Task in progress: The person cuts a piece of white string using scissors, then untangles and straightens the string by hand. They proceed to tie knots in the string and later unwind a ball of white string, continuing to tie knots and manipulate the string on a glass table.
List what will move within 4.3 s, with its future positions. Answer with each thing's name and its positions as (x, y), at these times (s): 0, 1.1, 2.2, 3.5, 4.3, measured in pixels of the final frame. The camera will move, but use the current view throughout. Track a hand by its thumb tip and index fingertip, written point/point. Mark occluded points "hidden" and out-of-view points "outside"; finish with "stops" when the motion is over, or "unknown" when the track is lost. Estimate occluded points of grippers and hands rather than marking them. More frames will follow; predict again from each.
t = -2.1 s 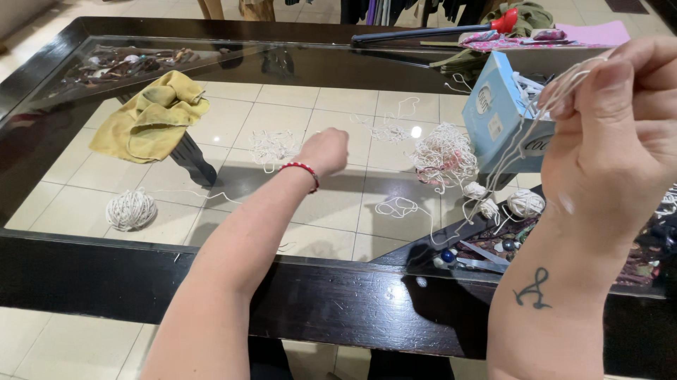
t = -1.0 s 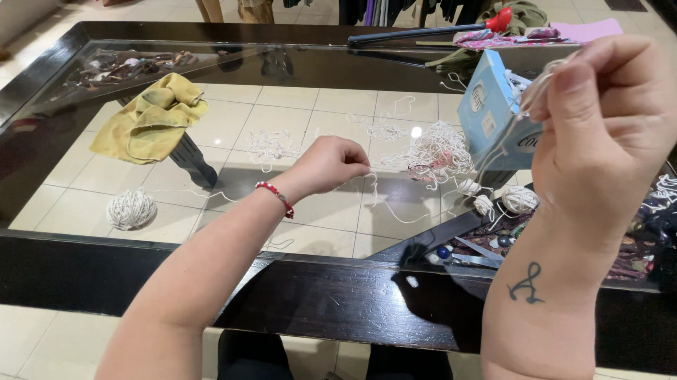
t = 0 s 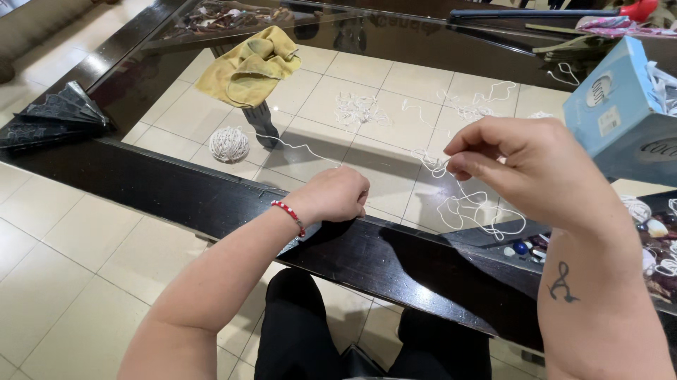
long piece of white string: (457, 195) (446, 168) stops
left hand: (357, 211)/(352, 208) (402, 149)/(413, 133) (444, 141)/(448, 144) (437, 150)/(440, 157) (447, 164)/(452, 165)
right hand: (460, 158)/(449, 163) (441, 131)/(430, 124) (456, 162)/(441, 157) (456, 162)/(457, 147) (459, 160)/(455, 158)

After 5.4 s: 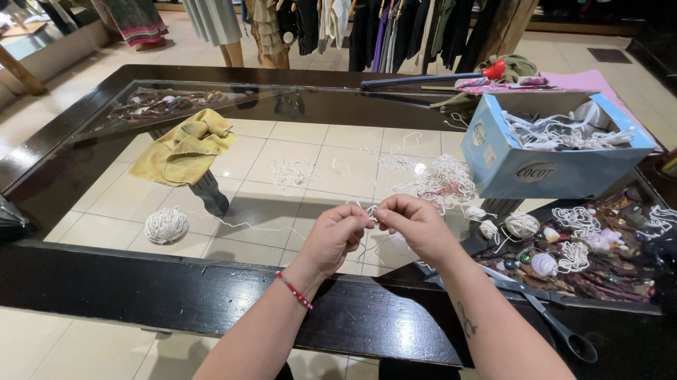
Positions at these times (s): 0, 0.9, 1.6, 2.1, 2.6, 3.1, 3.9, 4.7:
long piece of white string: (371, 215) (375, 215) (368, 205) (369, 207) (371, 230) (370, 214) (363, 208) (368, 211)
left hand: (367, 218)/(370, 219) (371, 214)/(374, 215) (362, 217)/(364, 212) (360, 217)/(363, 216) (368, 229)/(372, 206) (368, 219)/(373, 213) (358, 208)/(359, 205) (361, 227)/(365, 225)
right hand: (380, 212)/(376, 212) (381, 206)/(380, 206) (379, 206)/(381, 208) (378, 209)/(378, 210) (373, 212)/(377, 216) (382, 206)/(380, 206) (365, 217)/(367, 219) (375, 214)/(377, 220)

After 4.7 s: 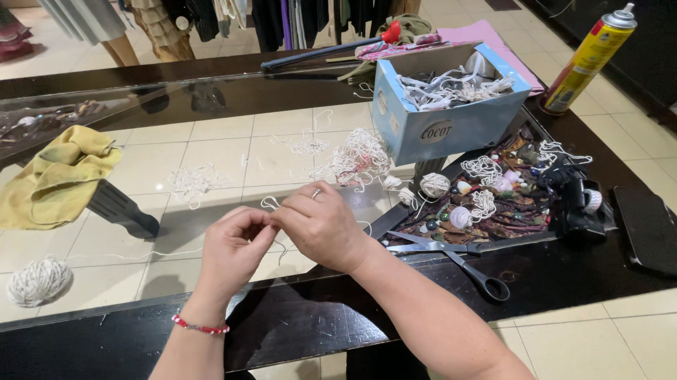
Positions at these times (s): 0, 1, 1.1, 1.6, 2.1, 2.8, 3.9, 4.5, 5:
long piece of white string: (272, 209) (275, 211) (277, 208) (279, 208) (279, 212) (276, 213) (280, 209) (279, 213) (264, 225)
left hand: (272, 226)/(276, 223) (273, 219)/(276, 217) (273, 217)/(276, 215) (274, 216)/(277, 215) (277, 210)/(279, 210) (273, 205)/(275, 207) (276, 208)/(276, 204) (275, 210)/(283, 219) (54, 223)/(80, 223)
right hand: (274, 212)/(279, 217) (279, 209)/(281, 212) (284, 207)/(287, 213) (281, 211)/(284, 210) (283, 203)/(280, 208) (277, 209)/(272, 209) (279, 214)/(272, 200) (290, 206)/(290, 208) (306, 214)/(300, 221)

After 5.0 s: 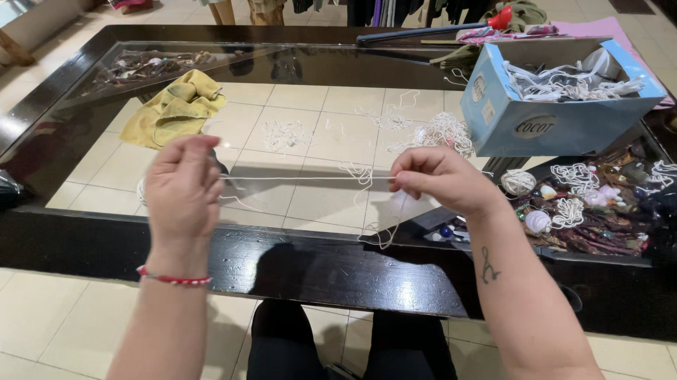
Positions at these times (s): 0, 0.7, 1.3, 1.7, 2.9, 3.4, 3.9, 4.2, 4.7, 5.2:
long piece of white string: (358, 177) (357, 194) (359, 176) (334, 204) (355, 203) (343, 182) (300, 175) (305, 185) (228, 207) (239, 200)
left hand: (201, 135)/(218, 140) (299, 197)/(278, 147) (117, 162)/(132, 165) (339, 202)/(337, 170) (344, 216)/(337, 216) (279, 187)/(277, 193) (238, 196)/(235, 201) (226, 210)/(223, 220) (309, 163)/(311, 167) (334, 129)/(332, 126)
right hand: (395, 177)/(387, 182) (353, 171)/(350, 177) (397, 165)/(392, 171) (341, 183)/(340, 190) (382, 195)/(383, 191) (452, 135)/(450, 139) (465, 128)/(465, 134) (447, 141)/(449, 142) (382, 203)/(381, 202) (376, 223)/(380, 221)

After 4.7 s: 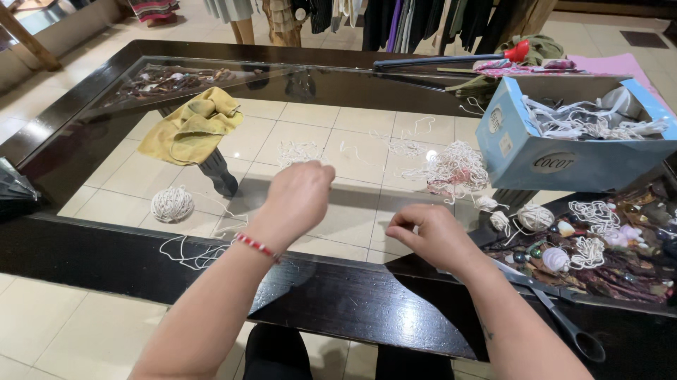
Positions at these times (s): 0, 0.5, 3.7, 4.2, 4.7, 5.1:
long piece of white string: (238, 241) (233, 242) (269, 249) stops
white string strand: hidden hidden (314, 149) (424, 93) (417, 137) (387, 191)
left hand: (318, 187)/(320, 190) (344, 151)/(342, 149) outside (406, 79)/(400, 88) (391, 118)/(391, 126) (333, 113)/(337, 112)
right hand: (390, 231)/(389, 230) (382, 251)/(387, 249) (447, 163)/(440, 160) (425, 100)/(419, 95) (448, 142)/(442, 141) (450, 183)/(442, 183)

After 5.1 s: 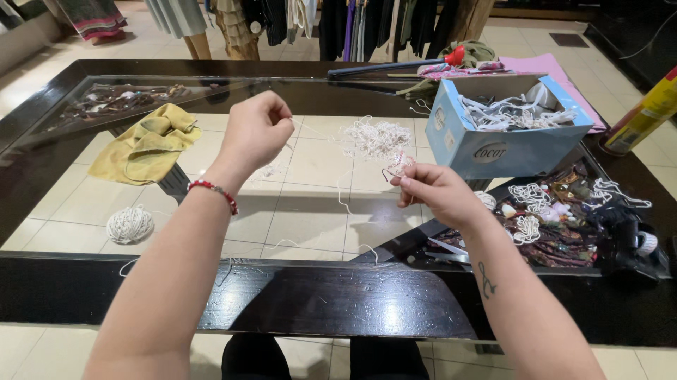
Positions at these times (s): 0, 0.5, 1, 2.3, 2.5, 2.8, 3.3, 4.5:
long piece of white string: (235, 264) (235, 264) (235, 264) (235, 264) (196, 264) stops
white string strand: (344, 195) (378, 203) (364, 202) (380, 208) (379, 202) (378, 200) (375, 199) (367, 198)
left hand: (286, 126)/(290, 125) (276, 156)/(281, 151) (354, 193)/(361, 190) (368, 228)/(368, 214) (371, 250)/(370, 245) (363, 214)/(361, 217) (369, 196)/(373, 190) (371, 201)/(369, 201)
right hand: (401, 183)/(395, 183) (405, 185)/(401, 184) (356, 203)/(358, 176) (387, 188)/(387, 190) (391, 184)/(392, 184) (385, 183)/(386, 181) (375, 187)/(377, 184) (370, 194)/(367, 186)

